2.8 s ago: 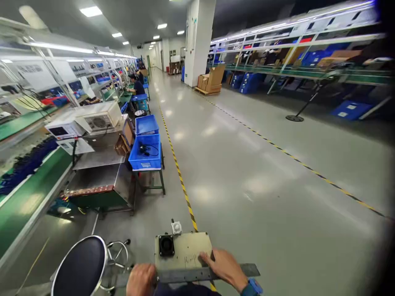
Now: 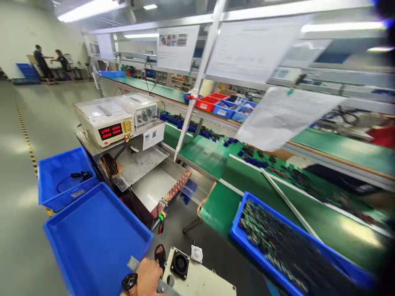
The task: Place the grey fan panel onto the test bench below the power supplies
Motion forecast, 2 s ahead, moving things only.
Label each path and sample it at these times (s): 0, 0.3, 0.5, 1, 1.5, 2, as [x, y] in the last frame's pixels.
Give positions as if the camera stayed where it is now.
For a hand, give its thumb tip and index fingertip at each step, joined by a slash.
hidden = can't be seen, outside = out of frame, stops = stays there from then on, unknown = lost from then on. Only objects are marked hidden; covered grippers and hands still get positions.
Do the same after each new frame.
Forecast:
grey fan panel with metal mounting strip: [197, 280] [186, 209] [179, 187] [167, 172] [167, 176] [166, 177]
left hand: outside/[160, 279] [170, 217]/[162, 221] [167, 195]/[162, 204] [163, 181]/[160, 187] [162, 183]/[160, 191] [162, 184]/[159, 191]

